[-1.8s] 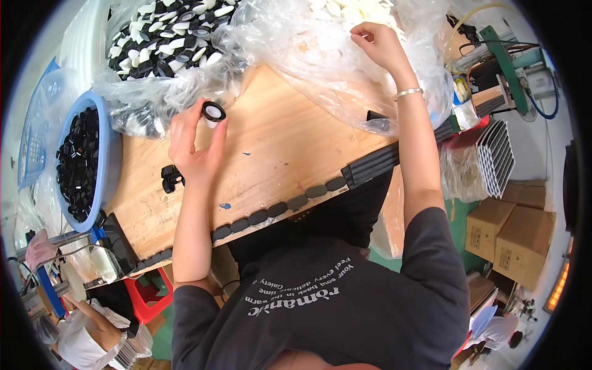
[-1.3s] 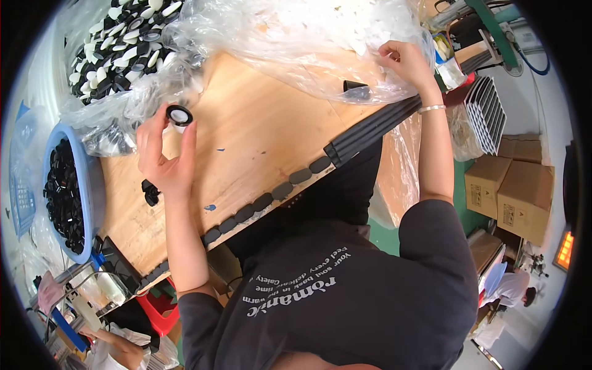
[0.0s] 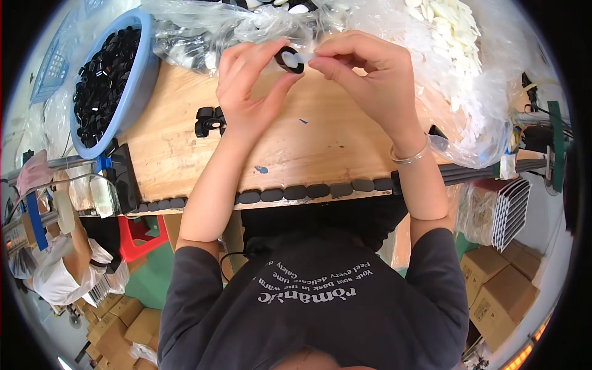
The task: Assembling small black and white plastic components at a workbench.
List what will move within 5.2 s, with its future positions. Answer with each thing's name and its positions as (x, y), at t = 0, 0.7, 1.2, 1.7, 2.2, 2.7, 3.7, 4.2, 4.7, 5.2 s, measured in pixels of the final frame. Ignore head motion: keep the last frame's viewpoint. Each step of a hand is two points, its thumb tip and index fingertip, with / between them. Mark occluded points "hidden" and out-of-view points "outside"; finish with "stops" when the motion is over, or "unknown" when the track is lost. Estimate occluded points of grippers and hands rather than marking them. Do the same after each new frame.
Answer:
black oval plastic ring: (290, 60) (304, 68) (301, 63) (294, 63) (291, 61) (300, 70) (303, 69) stops
small translucent oval piece: (303, 57) (311, 65) (309, 63) (298, 63) (299, 66) (300, 69) (302, 68) (302, 66) (305, 70) (301, 66)
left hand: (294, 74)/(284, 46) (299, 77)/(304, 54) (297, 77)/(301, 53) (297, 78)/(295, 52) (295, 77)/(286, 48) (301, 81)/(299, 54) (300, 81)/(302, 53) (302, 82)/(301, 49) (304, 84)/(305, 55) (305, 81)/(309, 52)
right hand: (317, 64)/(319, 56) (321, 69)/(325, 62) (313, 71)/(322, 58) (305, 75)/(303, 56) (301, 80)/(291, 55) (312, 67)/(306, 56) (310, 73)/(305, 49) (306, 71)/(301, 50) (305, 72)/(298, 58) (303, 70)/(299, 61)

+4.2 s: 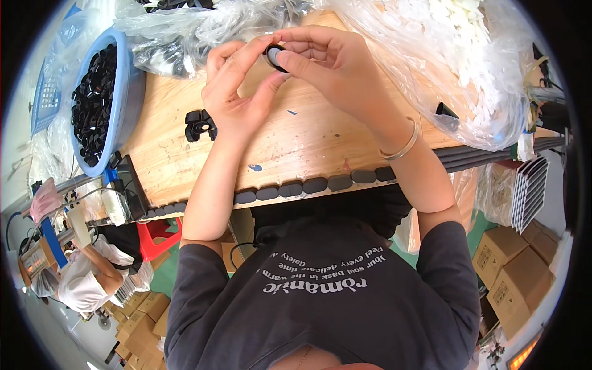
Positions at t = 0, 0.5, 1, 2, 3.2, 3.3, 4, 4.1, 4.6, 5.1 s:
black oval plastic ring: (277, 57) (280, 61) (283, 58) (262, 49) (286, 62) (286, 63) (295, 69) (297, 61) (304, 43) (298, 45)
small translucent oval piece: (276, 56) (280, 60) (274, 56) (261, 48) hidden hidden hidden hidden hidden hidden
left hand: (281, 73)/(269, 39) (284, 75)/(275, 43) (285, 71)/(279, 40) (277, 70)/(255, 28) (293, 77)/(283, 44) (292, 77)/(283, 45) (296, 82)/(293, 51) (298, 76)/(293, 44) (271, 60)/(274, 55) (280, 57)/(281, 53)
right hand: (279, 62)/(272, 38) (279, 62)/(273, 47) (280, 60)/(275, 50) (391, 14)/(391, 10) (300, 56)/(304, 59) (301, 57)/(304, 60) (296, 64)/(297, 63) (297, 55)/(295, 53) (304, 40)/(296, 36) (296, 46)/(292, 40)

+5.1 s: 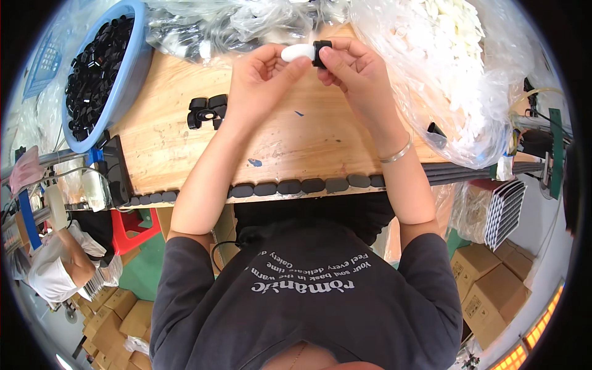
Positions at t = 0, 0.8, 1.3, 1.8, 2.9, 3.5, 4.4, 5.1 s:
black oval plastic ring: (322, 54) (329, 51) (379, 12) hidden hidden hidden hidden hidden
black oval plastic ring: hidden hidden hidden hidden (244, 108) (315, 64) (304, 66) (311, 60)
white oblong plastic insert: hidden hidden hidden hidden hidden (323, 38) (325, 63) (324, 60)
left hand: (304, 61)/(303, 58) (292, 54)/(293, 43) (262, 53)/(264, 46) (265, 47)/(265, 41) (243, 112)/(248, 99) (313, 63)/(321, 62) (309, 74)/(305, 60) (310, 71)/(307, 50)
right hand: (322, 54)/(316, 48) (334, 46)/(324, 50) (370, 27)/outside (328, 14)/(329, 1) (444, 53)/(444, 42) (330, 38)/(319, 29) (326, 60)/(323, 52) (324, 68)/(320, 54)

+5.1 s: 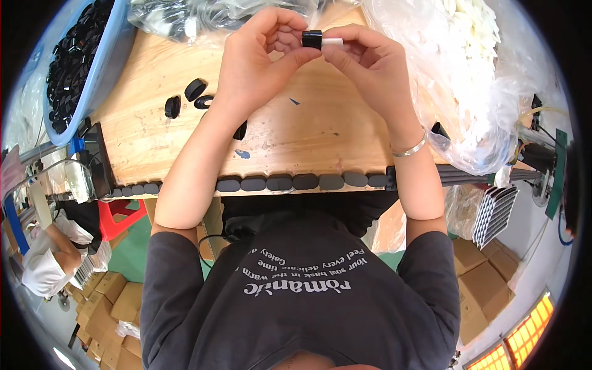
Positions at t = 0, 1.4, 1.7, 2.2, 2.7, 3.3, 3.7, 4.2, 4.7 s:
black oval plastic ring: (312, 40) (319, 30) (318, 32) (319, 31) (326, 30) (315, 38) (315, 42) stops
white oblong plastic insert: (327, 42) (317, 31) (322, 34) (314, 34) (318, 35) (312, 41) (302, 45) (308, 47) (307, 48)
left hand: (310, 53)/(308, 28) (299, 33)/(302, 20) (307, 44)/(310, 31) (309, 48)/(312, 26) (313, 47)/(316, 40) (307, 53)/(308, 45) (302, 53)/(301, 49) (307, 50)/(312, 44) (298, 50)/(308, 40)
right hand: (326, 51)/(323, 34) (327, 40)/(349, 24) (322, 47)/(336, 34) (323, 50)/(329, 36) (329, 44)/(333, 31) (323, 53)/(323, 36) (322, 56)/(321, 40) (323, 56)/(322, 40) (323, 59)/(324, 47)

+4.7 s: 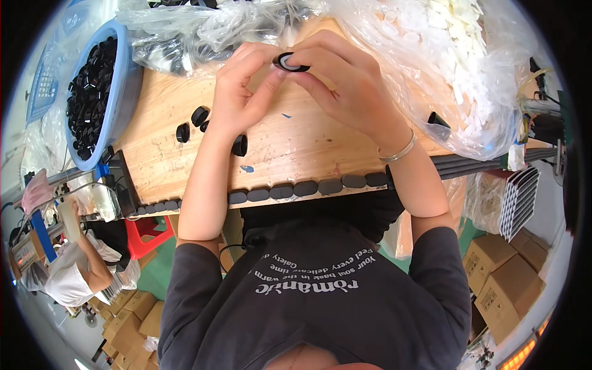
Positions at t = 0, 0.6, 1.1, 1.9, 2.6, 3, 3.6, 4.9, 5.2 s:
black oval plastic ring: (290, 62) (290, 60) (289, 58) (279, 61) (285, 56) (283, 56) (283, 57) (292, 58) (275, 49)
small translucent oval piece: hidden hidden hidden hidden (329, 61) (281, 54) (285, 53) hidden (273, 49)
left hand: (278, 69)/(284, 58) (285, 68)/(286, 56) (286, 71)/(282, 40) (287, 78)/(277, 42) (290, 70)/(280, 41) (285, 67)/(276, 38) (289, 71)/(282, 41) (292, 70)/(292, 41) (280, 63)/(272, 33)
right hand: (296, 73)/(291, 63) (294, 71)/(293, 56) (285, 74)/(297, 39) (470, 112)/(474, 106) (349, 65)/(347, 54) (299, 51)/(299, 48) (290, 55)/(293, 46) (286, 55)/(284, 55) (338, 36)/(340, 41)

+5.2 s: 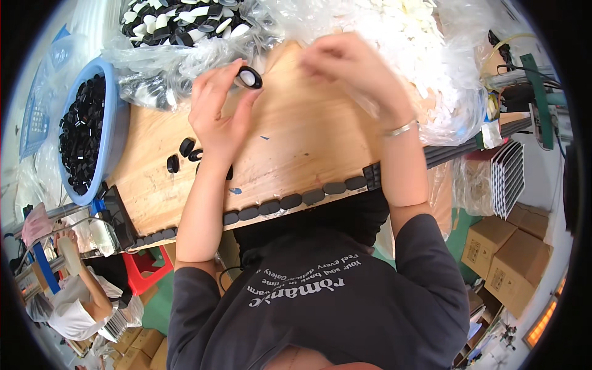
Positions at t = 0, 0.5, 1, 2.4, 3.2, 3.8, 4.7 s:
black oval plastic ring: (249, 78) (251, 76) (261, 83) (276, 67) hidden hidden hidden
black oval plastic ring: (187, 146) (187, 146) (187, 146) (187, 146) (195, 141) (279, 111) (250, 99)
white oblong plastic insert: hidden hidden hidden hidden hidden outside (263, 97)
left hand: (255, 90)/(245, 63) (256, 89)/(243, 62) (265, 93)/(253, 66) (240, 78)/(246, 80) (192, 140)/(187, 139) (279, 109)/(281, 105) (254, 107)/(250, 93)
right hand: (303, 58)/(305, 63) (354, 36)/(358, 34) (262, 80)/(267, 77) (279, 68)/(270, 63) outside outside (269, 100)/(257, 93)

